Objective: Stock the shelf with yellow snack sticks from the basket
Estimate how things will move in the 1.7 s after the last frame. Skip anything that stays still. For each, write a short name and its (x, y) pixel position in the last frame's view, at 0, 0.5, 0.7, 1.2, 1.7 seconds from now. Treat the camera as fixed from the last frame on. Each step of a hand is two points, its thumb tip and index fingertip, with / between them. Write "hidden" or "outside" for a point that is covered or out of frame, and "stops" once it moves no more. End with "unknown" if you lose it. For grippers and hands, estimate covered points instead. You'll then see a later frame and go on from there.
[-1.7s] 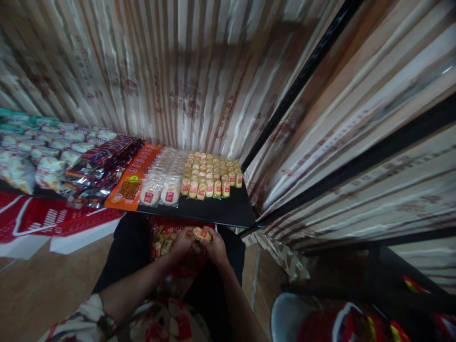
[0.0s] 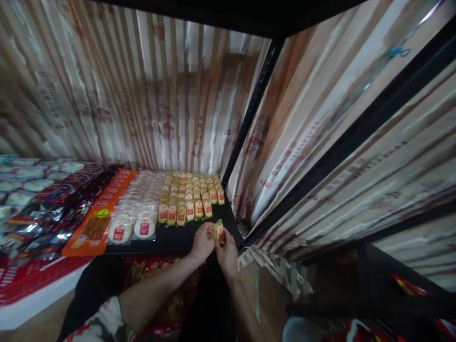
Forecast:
yellow snack pack with red label: (220, 233) (224, 219) (223, 213) (219, 204) (215, 202)
left hand: (210, 235)/(215, 227) (218, 225)/(220, 217) (216, 223)/(215, 213) (212, 222)/(214, 213) (212, 221)/(215, 214)
right hand: (216, 236)/(221, 228) (221, 223)/(226, 217) (221, 216)/(226, 211) (217, 207)/(222, 202) unknown

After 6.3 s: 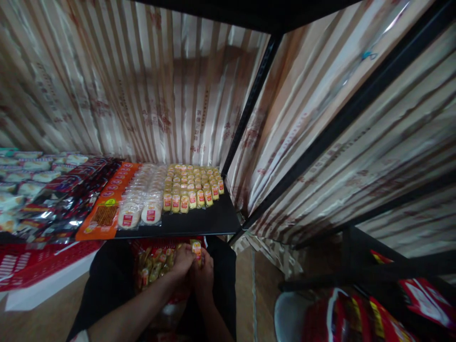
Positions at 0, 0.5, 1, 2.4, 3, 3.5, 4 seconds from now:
yellow snack pack with red label: (197, 252) (209, 234) (220, 221) (226, 192) stops
left hand: (192, 256)/(193, 252) (206, 238)/(206, 234) (216, 224)/(217, 220) unknown
right hand: (196, 258)/(199, 250) (207, 241)/(211, 231) (218, 228)/(223, 218) (225, 195)/(229, 191) (224, 196)/(226, 192) (224, 205)/(227, 199) (215, 226)/(214, 217)

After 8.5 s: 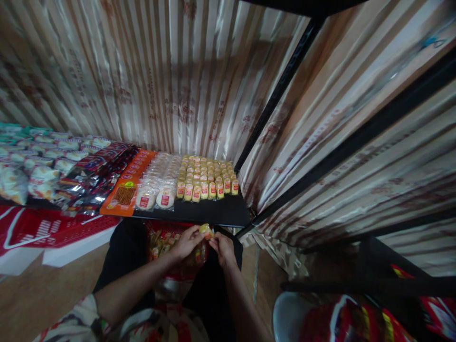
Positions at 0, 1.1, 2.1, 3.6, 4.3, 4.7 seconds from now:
yellow snack pack with red label: (206, 231) (221, 215) (235, 196) (229, 189) stops
left hand: (205, 234)/(206, 233) (219, 211)/(218, 217) (230, 202)/(231, 197) (222, 195)/(225, 190) (221, 199)/(222, 191) (221, 198)/(222, 191)
right hand: (214, 233)/(214, 235) (220, 222)/(223, 215) (233, 199)/(236, 196) (231, 197)/(231, 192) stops

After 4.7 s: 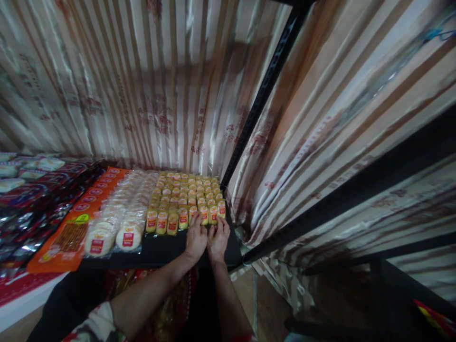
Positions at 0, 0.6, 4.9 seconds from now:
left hand: (201, 228)/(204, 216) (201, 232)/(205, 222) (162, 289)/(164, 274)

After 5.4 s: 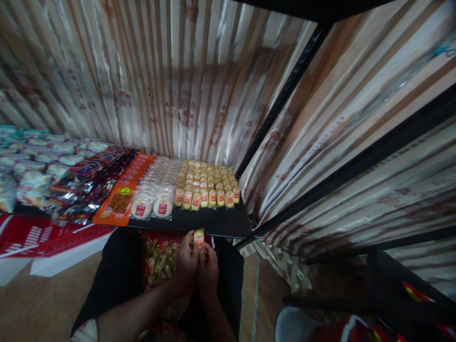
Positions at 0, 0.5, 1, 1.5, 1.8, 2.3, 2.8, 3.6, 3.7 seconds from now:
yellow snack pack with red label: (199, 240) (208, 218) (207, 207) (206, 204) stops
left hand: (194, 243)/(193, 232) (203, 221)/(204, 213) (202, 214)/(202, 205) (201, 213)/(202, 205) (202, 214)/(205, 207) stops
right hand: (203, 251)/(202, 244) (207, 225)/(210, 219) (207, 216)/(209, 207) (206, 212)/(208, 204) (207, 214)/(207, 205) (213, 210)/(211, 203) stops

